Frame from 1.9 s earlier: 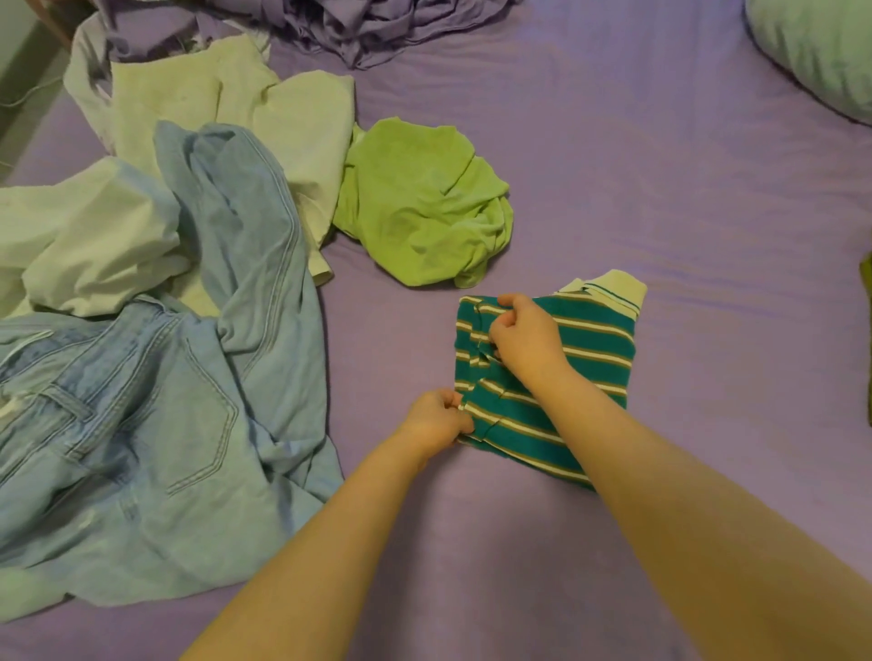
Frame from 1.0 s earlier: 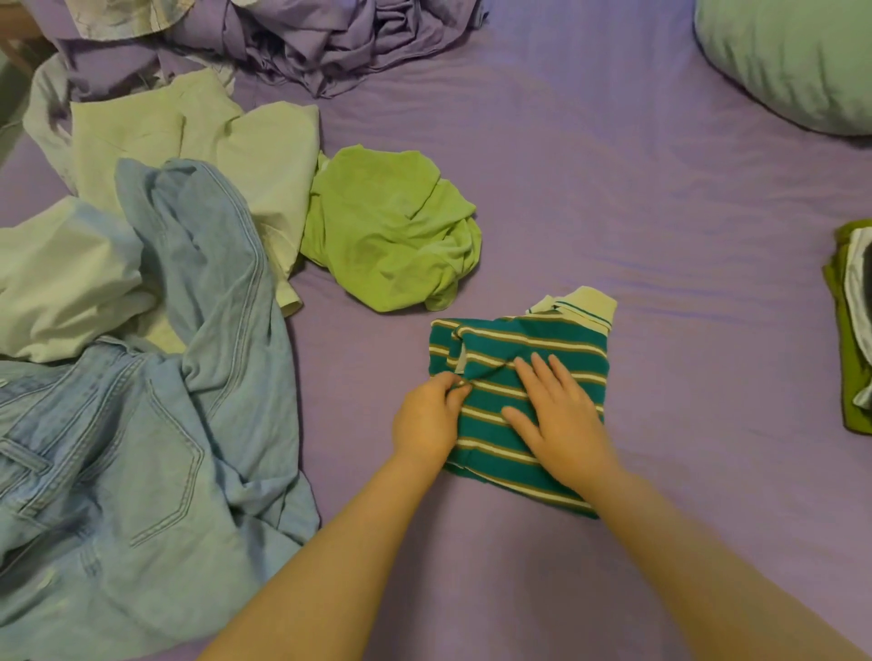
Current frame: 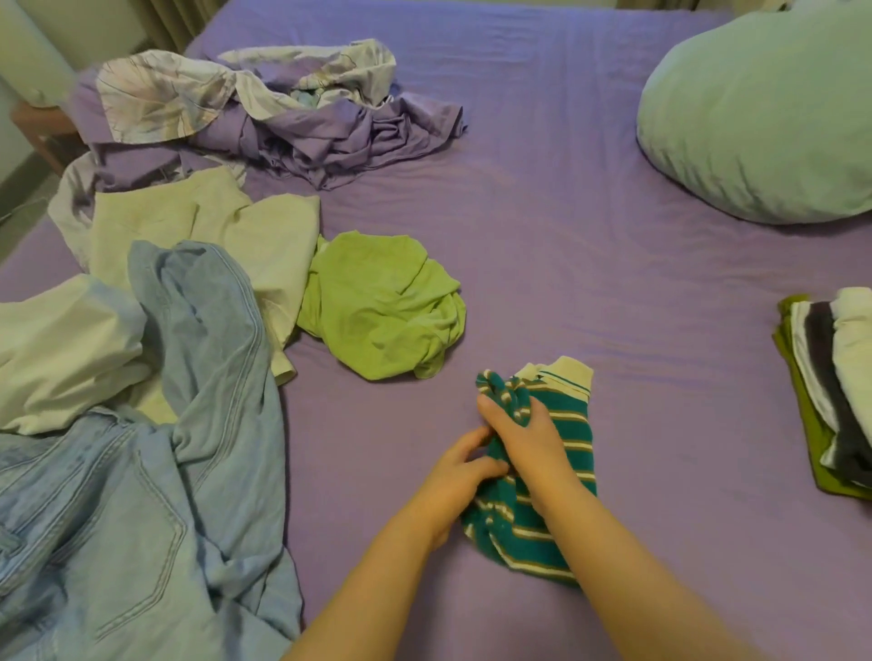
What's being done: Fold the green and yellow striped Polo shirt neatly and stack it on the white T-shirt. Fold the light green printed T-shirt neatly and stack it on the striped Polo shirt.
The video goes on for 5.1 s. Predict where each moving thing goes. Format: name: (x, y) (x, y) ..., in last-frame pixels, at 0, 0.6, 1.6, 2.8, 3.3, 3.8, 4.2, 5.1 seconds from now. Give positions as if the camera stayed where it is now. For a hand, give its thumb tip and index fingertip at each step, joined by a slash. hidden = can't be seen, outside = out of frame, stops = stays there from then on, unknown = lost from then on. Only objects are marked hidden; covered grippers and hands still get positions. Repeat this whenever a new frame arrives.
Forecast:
green and yellow striped polo shirt: (534, 470) (648, 414) outside (801, 405) (870, 404) (853, 366) stops
light green printed T-shirt: (383, 304) (383, 304) (383, 304) (383, 304) (383, 304) (383, 304) (383, 304) (458, 237)
left hand: (504, 468)/(512, 425) (641, 391)/(611, 389) outside outside (828, 414)/(788, 367) (533, 425)/(516, 394) (387, 370)/(385, 353) (402, 234)/(412, 211)
right hand: (482, 397)/(500, 395) (740, 347)/(732, 338) outside outside (861, 410)/outside (606, 476)/(613, 424) (448, 357)/(454, 312) (492, 43)/(479, 59)

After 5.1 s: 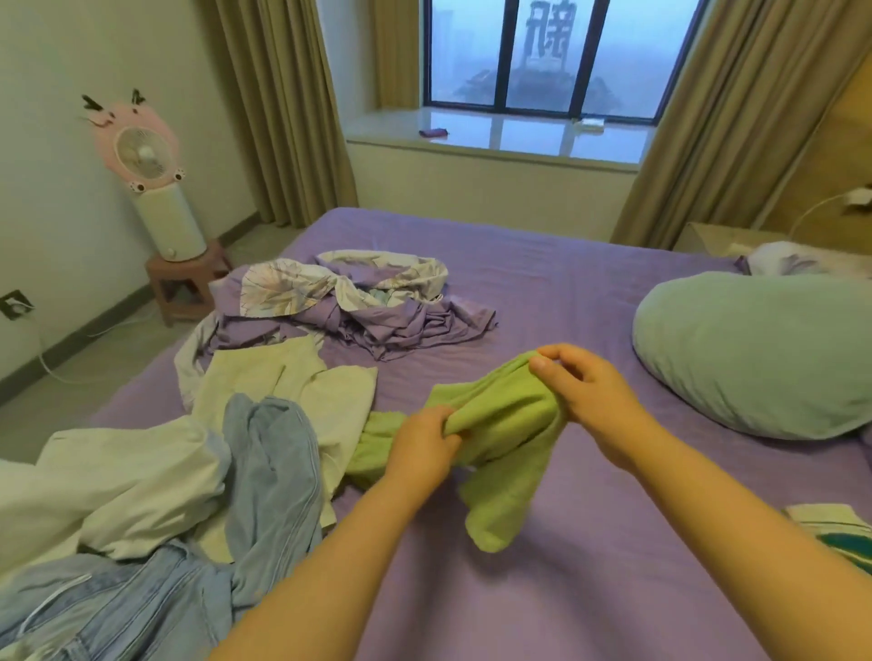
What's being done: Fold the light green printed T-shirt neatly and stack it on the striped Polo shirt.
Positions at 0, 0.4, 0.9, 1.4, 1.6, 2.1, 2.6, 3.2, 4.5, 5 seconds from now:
light green printed T-shirt: (493, 436) (677, 511) hidden hidden hidden hidden hidden outside hidden hidden
left hand: (457, 439)/(465, 422) (639, 354)/(603, 394) unknown
right hand: (529, 361)/(522, 368) outside unknown

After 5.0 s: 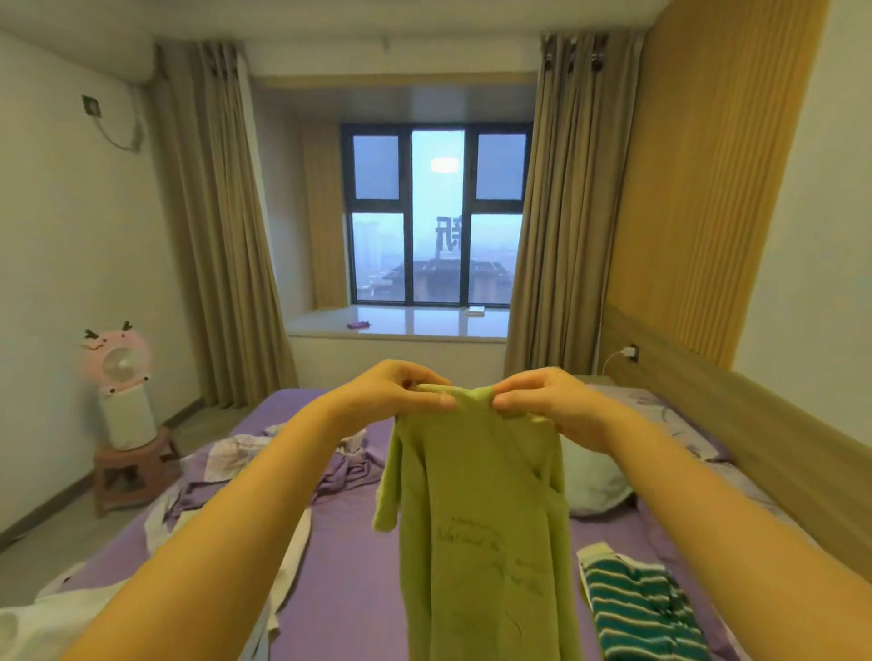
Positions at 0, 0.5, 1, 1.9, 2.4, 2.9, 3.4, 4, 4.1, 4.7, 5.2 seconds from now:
light green printed T-shirt: (480, 532) (475, 505) (472, 482) (458, 452) (419, 475) (379, 500) (367, 507) outside outside outside (385, 637)
left hand: (454, 396)/(457, 396) (461, 359)/(454, 377) (475, 346)/(472, 345) (402, 255)/(407, 255) (295, 287)/(296, 288) (278, 324)/(278, 323) (303, 327)/(309, 328) (305, 413)/(308, 411) (305, 436)/(309, 435) (356, 627)/(355, 641) (363, 623)/(361, 634)
right hand: (490, 398)/(478, 396) (509, 341)/(497, 353) (487, 328)/(482, 348) (494, 419)/(495, 417) (496, 401)/(486, 377) (484, 375)/(479, 371) (530, 340)/(521, 345) (556, 425)/(549, 446) (557, 444)/(549, 462) (490, 641)/outside (471, 643)/(468, 653)

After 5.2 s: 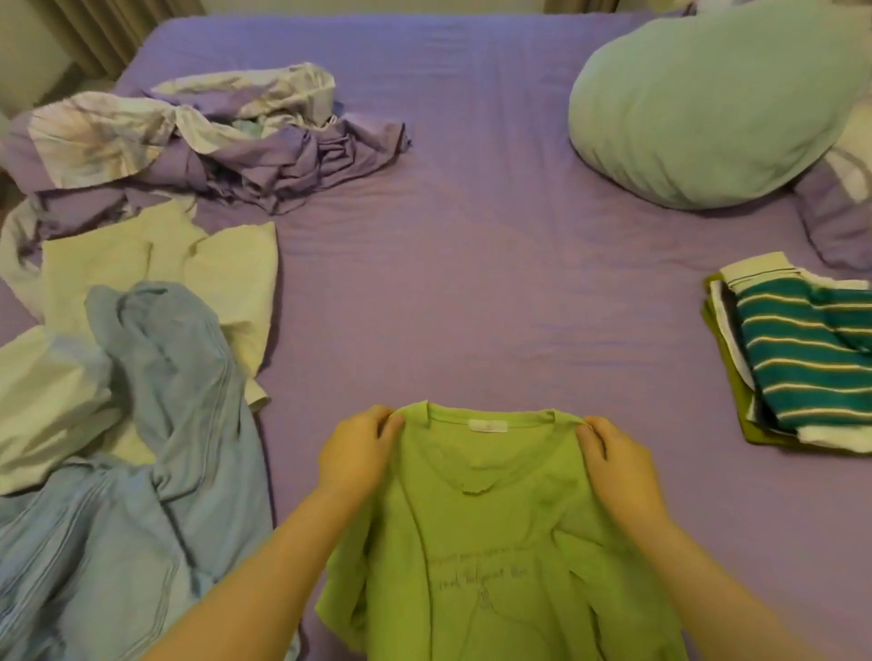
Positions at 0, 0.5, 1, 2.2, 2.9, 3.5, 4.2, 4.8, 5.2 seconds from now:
light green printed T-shirt: (488, 559) (495, 495) (493, 481) (511, 459) (531, 461) (524, 466) (540, 479) (538, 496) (505, 484)
left hand: (398, 410)/(397, 418) (397, 341)/(393, 351) (431, 358)/(428, 338) (623, 352)/(631, 350) (676, 432)/(657, 380) (690, 396)/(683, 372) (665, 407)/(656, 389) (494, 457)/(486, 432) (347, 452)/(329, 405)
right hand: (582, 428)/(573, 436) (589, 337)/(591, 348) (561, 353)/(565, 343) (677, 432)/(683, 405) (731, 385)/(710, 372) (709, 502)/(710, 455) (712, 485)/(704, 452) (528, 491)/(524, 469) (387, 465)/(389, 444)

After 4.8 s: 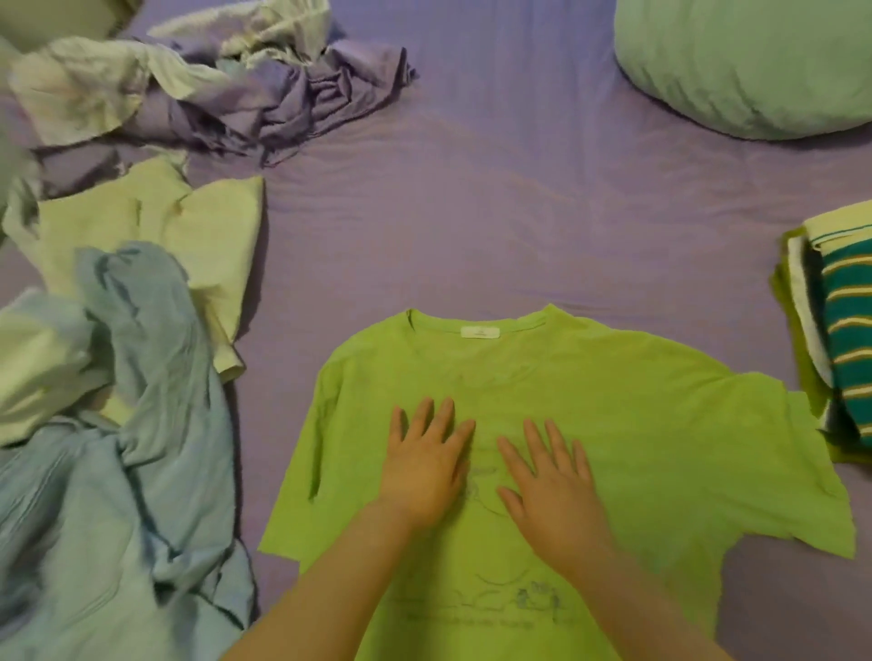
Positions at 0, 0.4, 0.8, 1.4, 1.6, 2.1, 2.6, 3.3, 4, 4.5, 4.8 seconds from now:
light green printed T-shirt: (518, 497) (477, 481) (436, 475) (411, 453) (416, 453) (405, 454) (418, 468) (454, 499) (477, 455) (486, 475) (491, 516)
left hand: (467, 450)/(467, 418) (311, 430)/(296, 378) (305, 448)/(291, 450) (236, 356)/(232, 368) (250, 366)/(236, 355) (222, 346)/(232, 343) (265, 405)/(279, 392) (358, 454)/(356, 402) (402, 296)/(409, 292) (439, 452)/(436, 426) (391, 617)/(401, 579)
right hand: (504, 492)/(510, 463) (349, 448)/(363, 423) (321, 359)/(318, 352) (320, 339)/(325, 321) (321, 325)/(327, 323) (306, 370)/(308, 342) (300, 424)/(333, 390) (399, 459)/(425, 421) (577, 305)/(565, 299) (462, 466)/(470, 441) (398, 629)/(417, 582)

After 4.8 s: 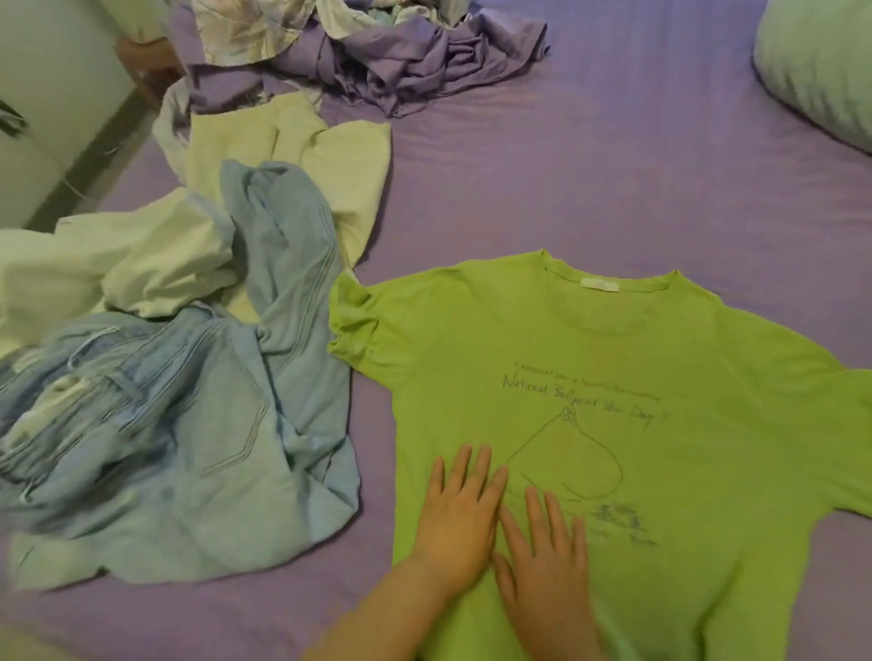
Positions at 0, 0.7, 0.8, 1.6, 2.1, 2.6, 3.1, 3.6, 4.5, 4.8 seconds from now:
light green printed T-shirt: (593, 457) (580, 502) (575, 509) (546, 560) (541, 576) (544, 568) (540, 567) (557, 527) (603, 587) (614, 605)
left hand: (488, 528)/(489, 504) (418, 660)/(377, 594) (423, 656)/(408, 648) outside outside outside outside outside outside outside
right hand: (503, 534)/(510, 506) outside outside outside outside outside outside outside outside outside

